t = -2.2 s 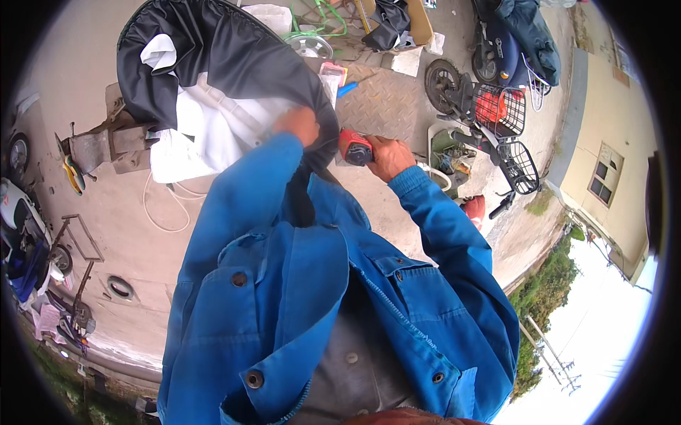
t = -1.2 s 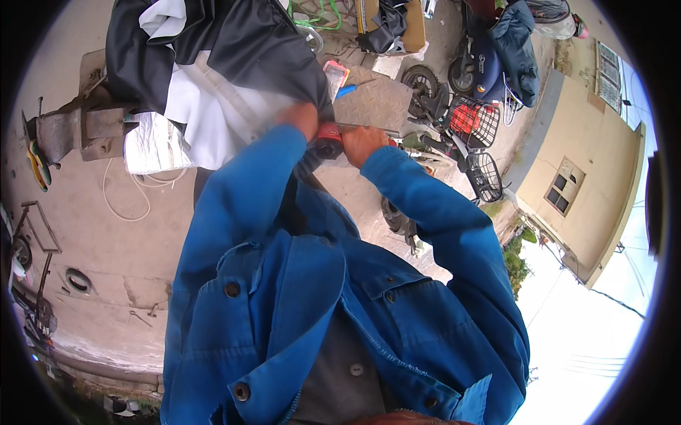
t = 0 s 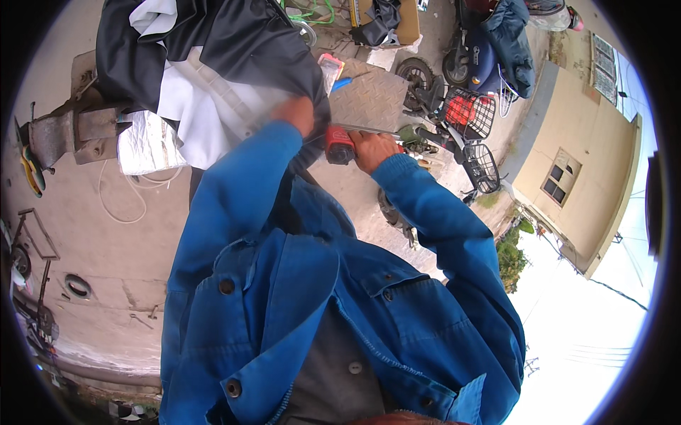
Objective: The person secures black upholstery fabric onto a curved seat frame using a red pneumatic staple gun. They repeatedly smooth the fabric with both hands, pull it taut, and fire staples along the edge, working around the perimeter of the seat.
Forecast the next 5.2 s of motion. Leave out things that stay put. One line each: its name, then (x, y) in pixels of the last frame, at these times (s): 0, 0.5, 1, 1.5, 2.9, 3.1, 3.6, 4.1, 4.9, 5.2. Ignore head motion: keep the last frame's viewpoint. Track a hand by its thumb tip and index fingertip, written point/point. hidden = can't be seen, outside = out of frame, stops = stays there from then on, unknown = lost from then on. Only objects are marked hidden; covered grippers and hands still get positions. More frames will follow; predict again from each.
seat with black upholstery cover: (213, 70) (212, 72) (213, 72) (218, 57) (250, 99) (257, 105) (251, 91) (237, 83) (250, 92) (236, 87)
red pneumatic staple gun: (347, 143) (333, 138) (331, 137) (327, 130) (372, 125) stops
left hand: (311, 119)/(301, 113) (313, 118)/(302, 114) (314, 120)/(304, 116) (313, 116)/(305, 107) (283, 126)/(279, 123) (286, 133)/(278, 133) (282, 129)/(269, 126) (274, 102)/(263, 93) (270, 101)/(286, 100) (270, 108)/(273, 110)
right hand: (358, 152)/(349, 132) (347, 145)/(344, 136) (348, 149)/(343, 141) (343, 139)/(342, 127) (276, 154)/(288, 139) (277, 154)/(291, 144) (277, 159)/(289, 147) (295, 128)/(305, 115) (289, 149)/(302, 127) (290, 147)/(304, 129)

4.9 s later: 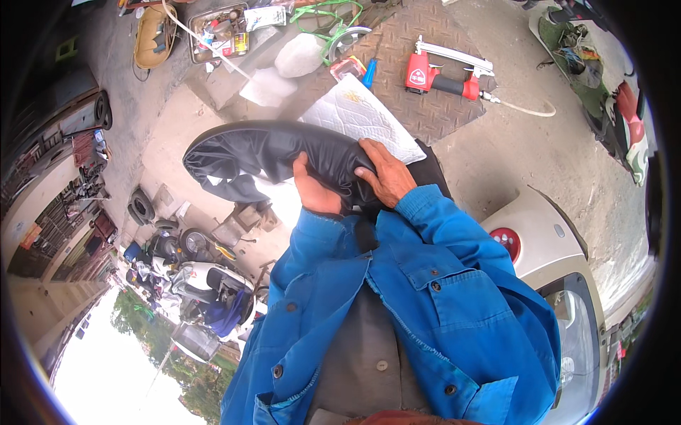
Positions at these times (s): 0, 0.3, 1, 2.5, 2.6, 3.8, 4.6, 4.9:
seat with black upholstery cover: (285, 165) (279, 166) (276, 164) (283, 164) (283, 162) (273, 161) (279, 156) (277, 149)
left hand: (307, 154)/(324, 139) (318, 155)/(333, 147) (300, 156)/(314, 147) (326, 132)/(328, 131) (325, 130)/(328, 129) (305, 151)/(324, 142) (330, 148)/(324, 167) (340, 144)/(334, 161)
right hand: (361, 170)/(364, 142) (364, 166)/(368, 142) (364, 167)/(364, 140) (369, 164)/(373, 132) (370, 162)/(374, 130) (357, 143)/(370, 129) (350, 139)/(353, 108) (333, 117)/(338, 103)

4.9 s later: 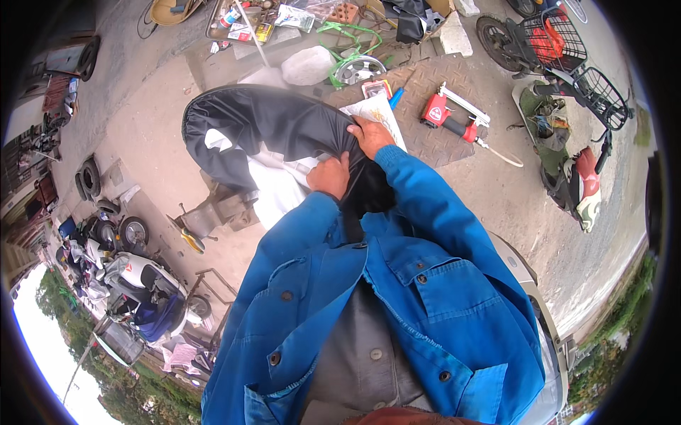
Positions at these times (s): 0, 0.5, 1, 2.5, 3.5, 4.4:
left hand: (347, 153)/(333, 169) (333, 142)/(320, 149) (317, 140)/(322, 136) (327, 136)/(330, 134) (323, 141)/(333, 140) (324, 140)/(347, 137)
right hand: (347, 127)/(352, 117) (349, 127)/(352, 120) (346, 133)/(349, 130) (344, 138)/(347, 130) (351, 133)/(347, 132) (349, 133)/(344, 141)

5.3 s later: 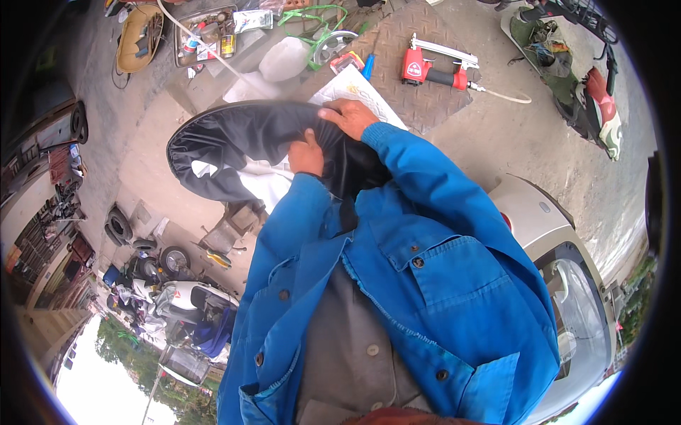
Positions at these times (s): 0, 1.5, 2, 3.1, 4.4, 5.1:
seat with black upholstery cover: (271, 151) (271, 157) (282, 153) (288, 143) (291, 145) (270, 154)
red pneumatic staple gun: (437, 67) (437, 67) (435, 59) (354, 115) (364, 115) (416, 62)
left hand: (309, 129)/(308, 149) (319, 143)/(326, 124) (330, 136)/(332, 121) (345, 131)/(345, 124) (346, 130)/(345, 126) (321, 153)/(314, 141)
right hand: (323, 111)/(326, 108) (370, 90)/(370, 69) (446, 77)/(440, 50) (367, 109)/(364, 104) (372, 111)/(367, 105) (420, 84)/(407, 54)

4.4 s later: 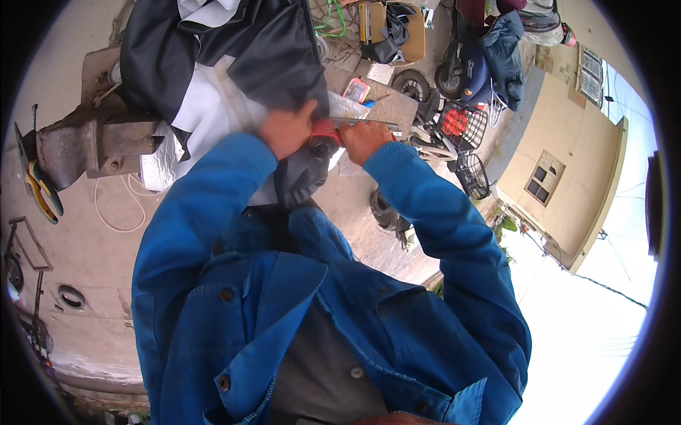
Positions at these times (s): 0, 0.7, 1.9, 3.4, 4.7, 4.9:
seat with black upholstery cover: (226, 87) (247, 85) (289, 107) (272, 95) (279, 97) (277, 93)
red pneumatic staple gun: (343, 136) (371, 125) (379, 135) stops
left hand: (300, 127)/(299, 122) (285, 133)/(292, 117) (303, 135)/(295, 133) (285, 136)/(279, 133) (292, 120)/(289, 130) (292, 119)/(285, 126)
right hand: (353, 139)/(348, 131) (353, 136)/(371, 114) (312, 168)/(320, 158) (299, 163)/(306, 153) (301, 159)/(316, 155) (303, 159)/(321, 148)

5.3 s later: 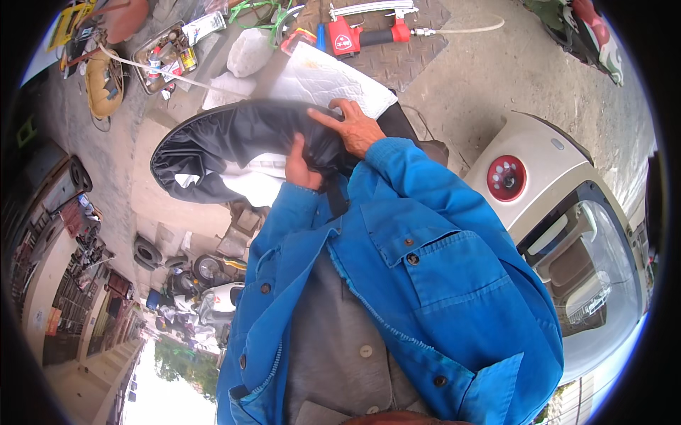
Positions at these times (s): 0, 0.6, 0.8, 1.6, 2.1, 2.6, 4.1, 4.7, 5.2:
seat with black upholstery cover: (250, 149) (250, 146) (250, 148) (247, 152) (245, 154) (253, 151) (264, 144) stops
red pneumatic staple gun: (369, 31) (369, 31) (369, 31) (369, 31) (369, 31) (369, 31) (363, 19) (328, 103) (320, 102)
left hand: (297, 134)/(314, 126) (308, 133)/(304, 151) (309, 131)/(306, 149) (310, 128)/(307, 141) (312, 124)/(300, 135) (310, 128)/(303, 141) (324, 128)/(319, 127) (331, 129)/(326, 127) (332, 130)/(329, 129)
right hand: (347, 131)/(311, 114) (344, 124)/(309, 114) (340, 123)/(319, 101) (304, 108)/(309, 93) (306, 101)/(311, 89) (356, 131)/(351, 108) (380, 33)/(372, 10) (346, 96)/(333, 88) (337, 91)/(329, 88)

